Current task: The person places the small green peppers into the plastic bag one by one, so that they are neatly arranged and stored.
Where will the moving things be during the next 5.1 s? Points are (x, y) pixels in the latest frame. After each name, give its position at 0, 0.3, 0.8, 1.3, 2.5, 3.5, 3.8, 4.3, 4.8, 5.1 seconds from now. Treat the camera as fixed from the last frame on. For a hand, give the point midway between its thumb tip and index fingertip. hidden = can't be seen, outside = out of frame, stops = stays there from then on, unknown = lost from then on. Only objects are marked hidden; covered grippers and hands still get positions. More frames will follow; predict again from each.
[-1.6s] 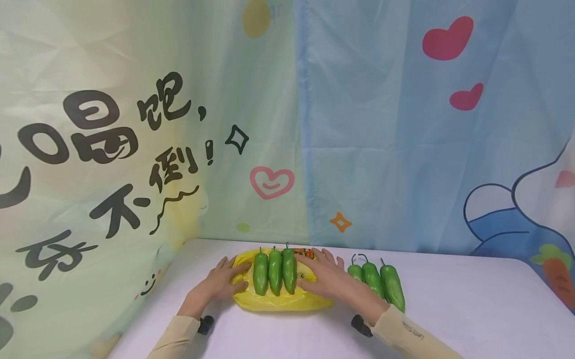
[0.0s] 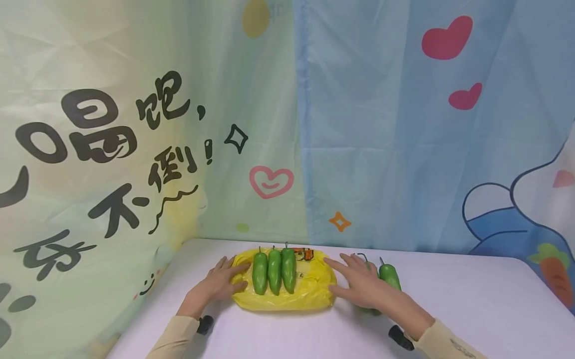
right hand: (332, 271) (339, 271) (350, 272) (360, 272) (385, 277) (385, 280) (385, 280) (385, 279) (388, 275) (389, 272)

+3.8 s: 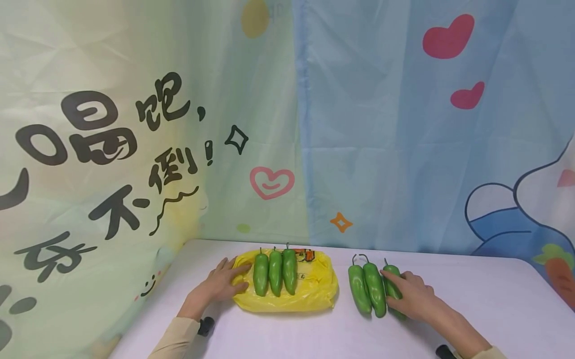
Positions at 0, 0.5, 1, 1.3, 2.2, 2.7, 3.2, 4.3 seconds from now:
green pepper with short straight stem: (393, 289) (393, 287) (396, 285) (396, 282) (387, 277) (379, 274) (366, 269) (336, 263)
right hand: (387, 281) (387, 280) (390, 276) (391, 273) (381, 269) (375, 268) (361, 264) (334, 257)

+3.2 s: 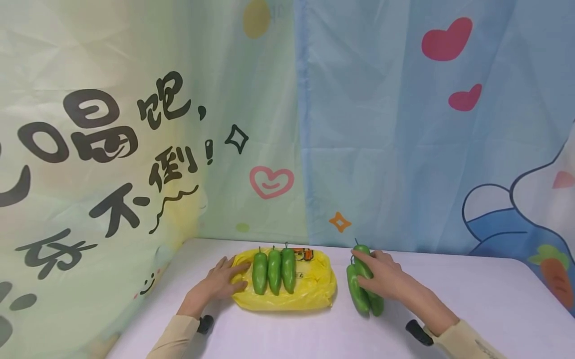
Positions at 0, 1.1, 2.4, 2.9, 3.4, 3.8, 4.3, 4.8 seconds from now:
green pepper with short straight stem: (364, 268) (335, 262) (306, 263) (302, 265) (301, 269) stops
right hand: (360, 263) (332, 257) (304, 256) (301, 257) stops

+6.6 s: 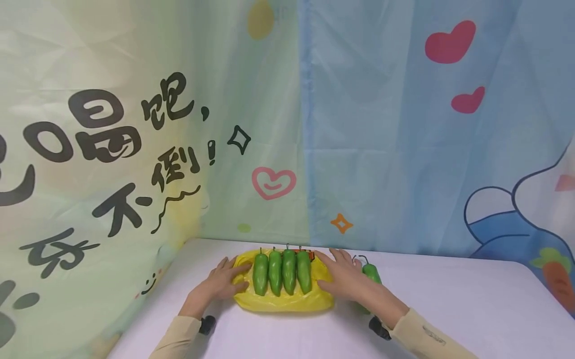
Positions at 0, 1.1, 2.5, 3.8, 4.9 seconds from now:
green pepper with hooked stem: (372, 275) (372, 275) (374, 287) (377, 286) (372, 280)
right hand: (323, 264) (354, 271) (372, 283) (373, 282) (368, 273)

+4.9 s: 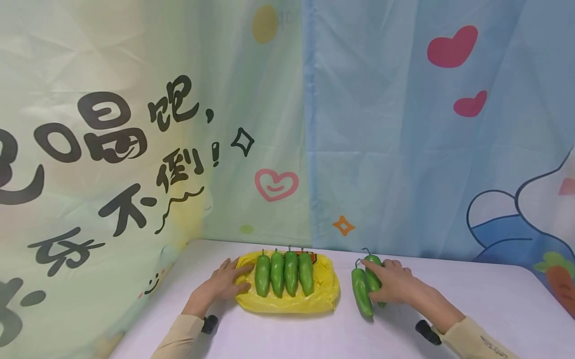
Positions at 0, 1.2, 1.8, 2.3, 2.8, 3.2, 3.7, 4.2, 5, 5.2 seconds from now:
green pepper with hooked stem: (375, 279) (363, 274) (355, 272) (350, 271) (342, 270) (335, 269) (324, 269) (316, 269) (303, 267) (300, 266)
right hand: (370, 276) (359, 271) (351, 269) (346, 268) (339, 267) (332, 267) (324, 267) (315, 267) (302, 264) (299, 263)

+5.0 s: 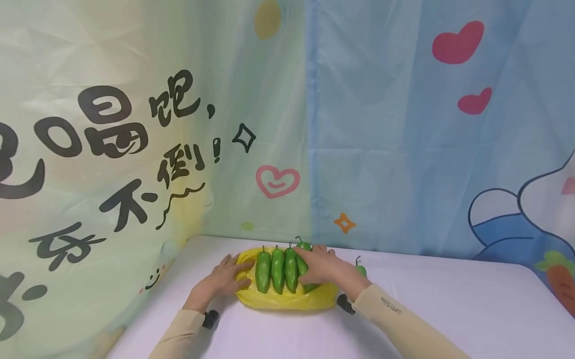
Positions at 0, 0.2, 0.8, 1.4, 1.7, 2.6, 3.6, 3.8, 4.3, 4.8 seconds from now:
green pepper with hooked stem: (304, 264) (301, 264) (292, 263) (288, 264) stops
right hand: (303, 262) (299, 260) (292, 260) (286, 261) (283, 261) (280, 261) stops

